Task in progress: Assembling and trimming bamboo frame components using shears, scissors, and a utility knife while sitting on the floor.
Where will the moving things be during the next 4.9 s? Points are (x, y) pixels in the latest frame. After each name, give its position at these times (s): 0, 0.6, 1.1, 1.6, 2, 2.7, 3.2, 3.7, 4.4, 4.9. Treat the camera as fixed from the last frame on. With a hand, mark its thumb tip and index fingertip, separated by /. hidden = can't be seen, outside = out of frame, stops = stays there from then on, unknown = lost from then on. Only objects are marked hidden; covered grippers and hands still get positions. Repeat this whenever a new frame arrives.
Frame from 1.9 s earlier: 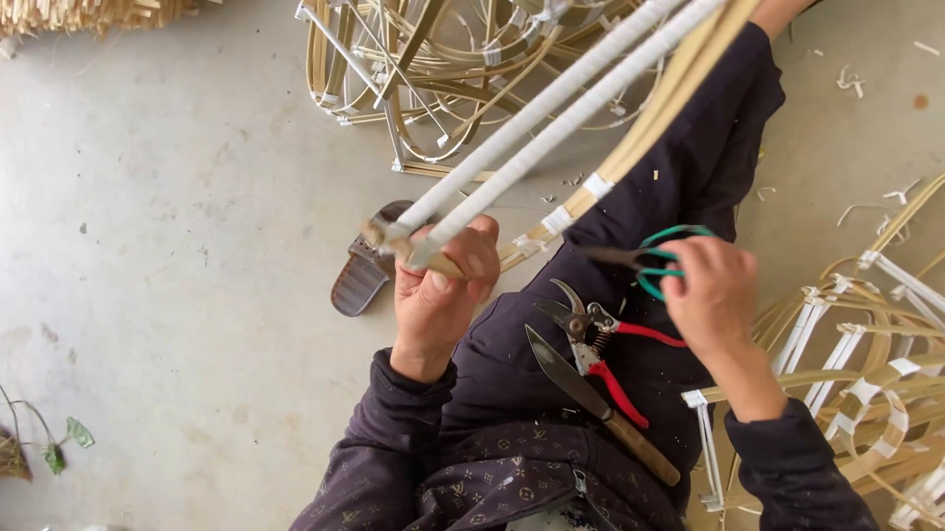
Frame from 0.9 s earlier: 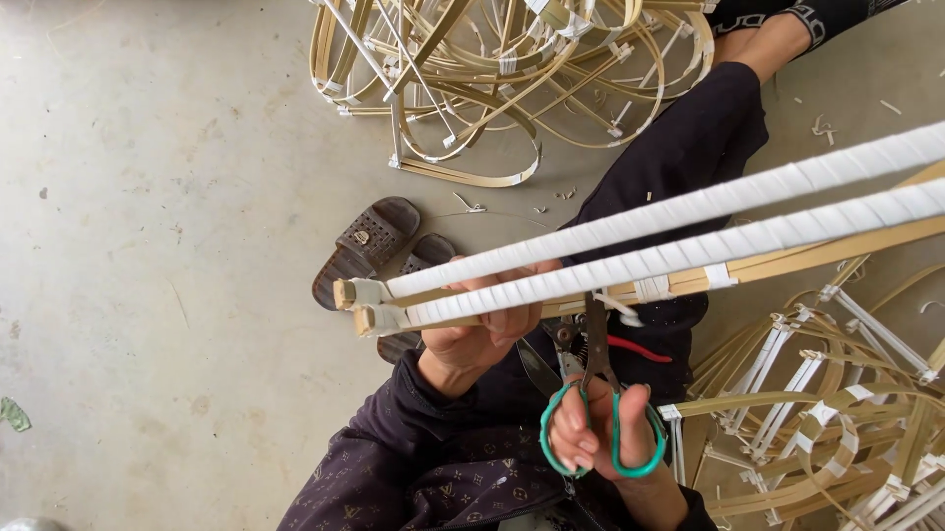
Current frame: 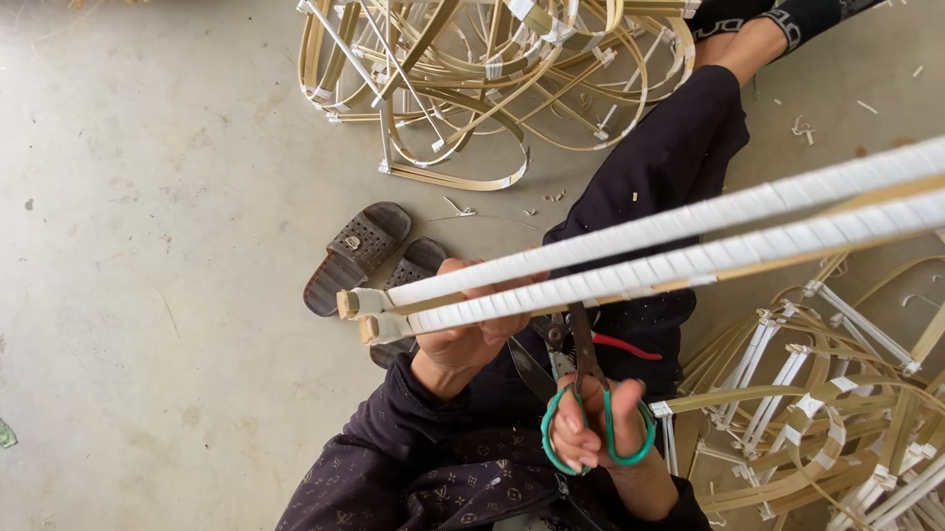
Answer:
green-handled scissors: (588, 375) (729, 321) (774, 273) (753, 318) (684, 351) (623, 278) stops
red-handled pruning shears: (564, 344) (564, 344) (564, 344) (564, 344) (564, 344) (572, 340) (710, 319) (679, 340) (691, 360) (643, 356)
thick D-shaped bamboo frame with white crossbars: (650, 258) (671, 205) (711, 255) (656, 255) (530, 296) (458, 403) (477, 433) (483, 436) (490, 431) (490, 423)
left hand: (447, 324)/(478, 310) (505, 300)/(535, 295) (579, 343)/(606, 349) (541, 246)/(541, 185) (501, 187)/(501, 151) (513, 303)/(533, 295) (544, 332)/(567, 328) (554, 328)/(573, 324) (567, 335)/(589, 331) (573, 331)/(596, 328)
right hand: (637, 391)/(577, 424) (745, 354)/(668, 303) (699, 273)/(714, 262) (697, 300)/(712, 306) (647, 345)/(673, 326) (575, 387)/(593, 310) (683, 348)/(692, 315) (658, 351)/(675, 321) (631, 375)/(621, 356) (614, 373)/(610, 354)

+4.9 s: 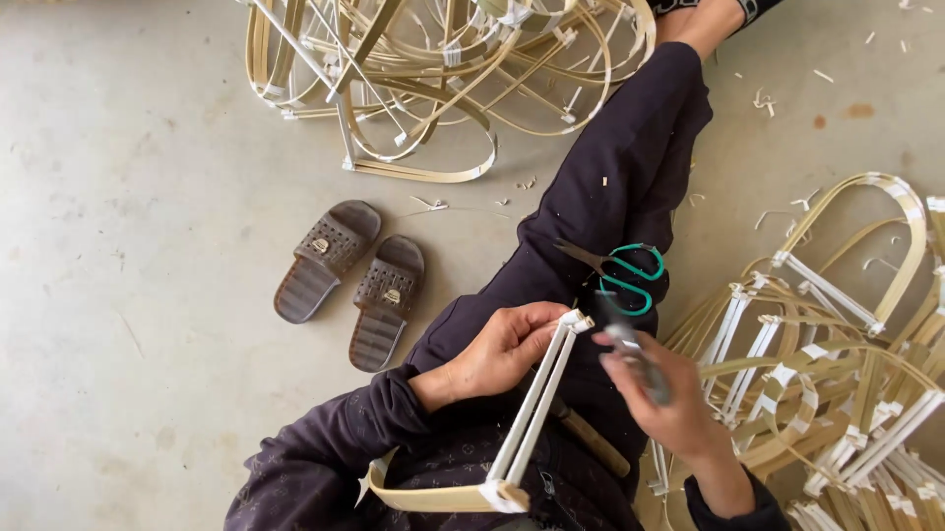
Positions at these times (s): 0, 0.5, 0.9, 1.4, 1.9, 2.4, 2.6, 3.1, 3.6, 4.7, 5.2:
red-handled pruning shears: (635, 357) (623, 347) (700, 371) (672, 366) (641, 349) (610, 361) (607, 366) (602, 354) (603, 359) (669, 303) (636, 295)
thick D-shaped bamboo frame with white crossbars: (480, 428) (489, 439) (480, 412) (481, 417) (480, 414) (474, 424) (475, 430) (471, 418) (466, 422) (506, 311) (534, 313)
left hand: (562, 329)/(584, 324) (568, 327)/(591, 325) (561, 319)/(582, 315) (557, 318)/(581, 312) (551, 312)/(577, 298) (553, 335)/(578, 323) (552, 342)/(576, 330) (548, 329)/(568, 324) (550, 336)/(572, 330) (462, 204)/(479, 171) unknown
right hand: (604, 367)/(600, 348) (605, 358)/(604, 334) (633, 351)/(618, 337) (608, 357)/(601, 334) (612, 357)/(623, 310) (586, 371)/(610, 318) (579, 371)/(596, 319) (578, 365)/(591, 332) (577, 379)/(600, 321) (612, 328)/(601, 305) unknown

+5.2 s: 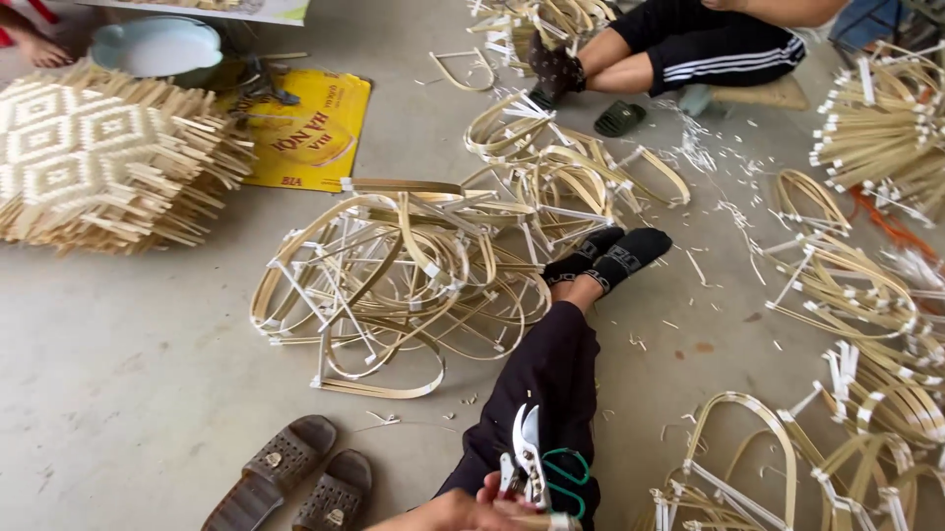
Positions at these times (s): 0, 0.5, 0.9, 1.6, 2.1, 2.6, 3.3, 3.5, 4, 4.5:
red-handled pruning shears: (553, 482) (540, 478) (568, 489) (601, 515) outside outside (539, 505) (540, 524) (507, 530) (507, 530)
thick D-shaped bamboo frame with white crossbars: (475, 510) (503, 507) outside outside outside outside outside (452, 498) (595, 455) (595, 453)

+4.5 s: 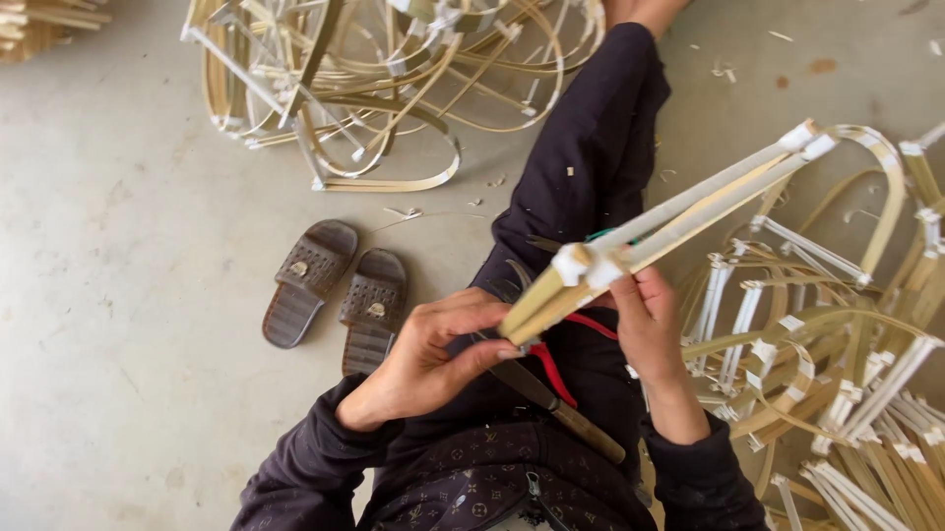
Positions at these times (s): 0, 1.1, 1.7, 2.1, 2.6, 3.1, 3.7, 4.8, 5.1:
red-handled pruning shears: (540, 332) (540, 332) (540, 332) (540, 332) (540, 332) (540, 332) (527, 338) (561, 337) (562, 356)
thick D-shaped bamboo frame with white crossbars: (650, 236) outside outside outside outside outside outside outside hidden
D-shaped bamboo frame with white crossbars: (834, 204) (834, 204) (801, 197) (801, 101) (471, 347) (379, 352) (439, 414) (453, 443) (456, 450)
left hand: (513, 363)/(527, 323) (527, 255)/(536, 216) (497, 267)/(510, 248) (491, 245)/(497, 200) (458, 262)/(493, 219) (462, 233)/(487, 211) (476, 278)/(503, 264) (511, 325)/(534, 310) (521, 340)/(547, 330)
right hand: (614, 267)/(596, 250) (720, 189)/(737, 167) (736, 210)/(761, 192) (861, 180)/(876, 144) (631, 266)/(622, 216) (550, 370)/(555, 309) (526, 367)/(546, 289) (569, 354)/(573, 296) (571, 377)/(572, 316)

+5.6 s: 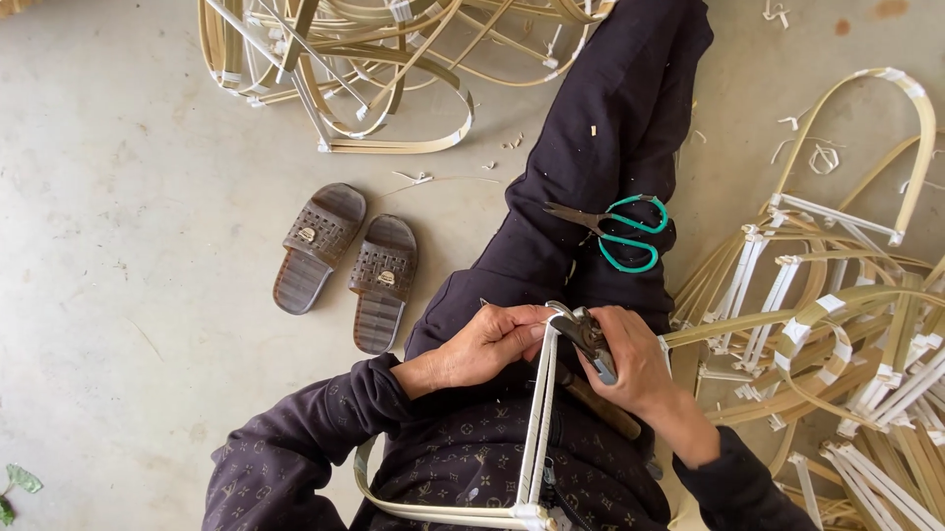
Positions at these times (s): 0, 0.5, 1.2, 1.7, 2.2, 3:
red-handled pruning shears: (588, 339) (644, 293) (600, 291) (775, 342) (525, 332) hidden
D-shaped bamboo frame with white crossbars: (472, 440) (484, 297) (462, 359) (476, 394) (479, 258) (714, 164)
left hand: (543, 332)/(571, 320) (403, 212)/(415, 168) (528, 300)/(560, 267) (527, 280)/(551, 266) (416, 158)/(434, 132) (536, 291)/(548, 238)
right hand: (577, 344)/(586, 311) (600, 304)/(595, 293) (568, 306)/(560, 282) (734, 285)/(799, 251) (569, 352)/(594, 266) (717, 269)/(730, 223)

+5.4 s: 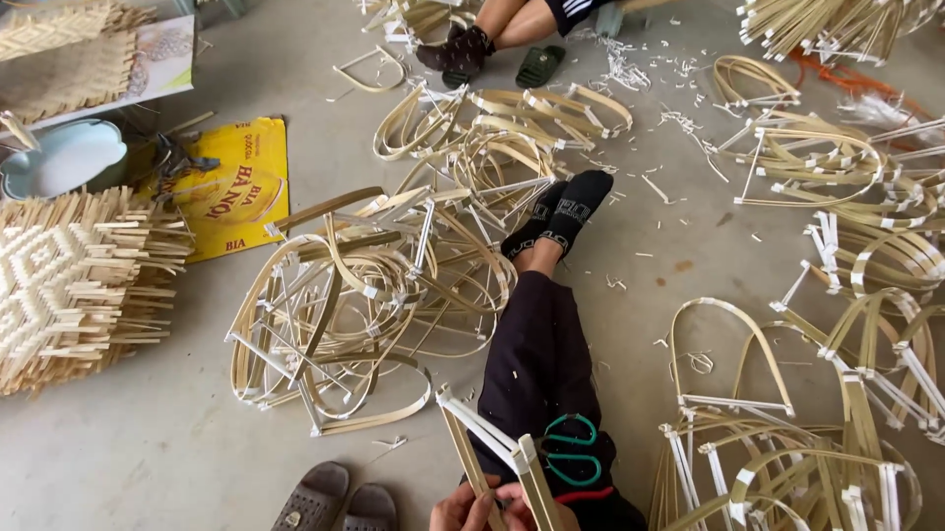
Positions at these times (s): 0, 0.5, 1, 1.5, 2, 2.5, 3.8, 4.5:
red-handled pruning shears: (576, 497) (576, 497) (576, 497) (576, 497) (576, 497) (576, 497) (576, 497) (462, 466)
D-shaped bamboo frame with white crossbars: (499, 465) (516, 466) (477, 373) (423, 252) stops
thin D-shaped bamboo frame with white crossbars: (727, 358) (727, 358) (727, 358) (727, 358) (730, 356) (702, 360) (378, 530) outside
left hand: (483, 490)/(492, 482) (479, 489)/(486, 480) (439, 412)/(449, 402) (395, 354)/(396, 333) (415, 451)/(434, 456) (401, 465)/(424, 486) (446, 450)/(468, 457) (449, 478)/(467, 461)
right hand: (510, 513)/(507, 490) (556, 497)/(551, 480) (616, 458)/(605, 455) (651, 373)/(648, 364) (660, 395)/(677, 375) (653, 385)/(660, 378) (537, 498)/(542, 435) outside/(546, 481)

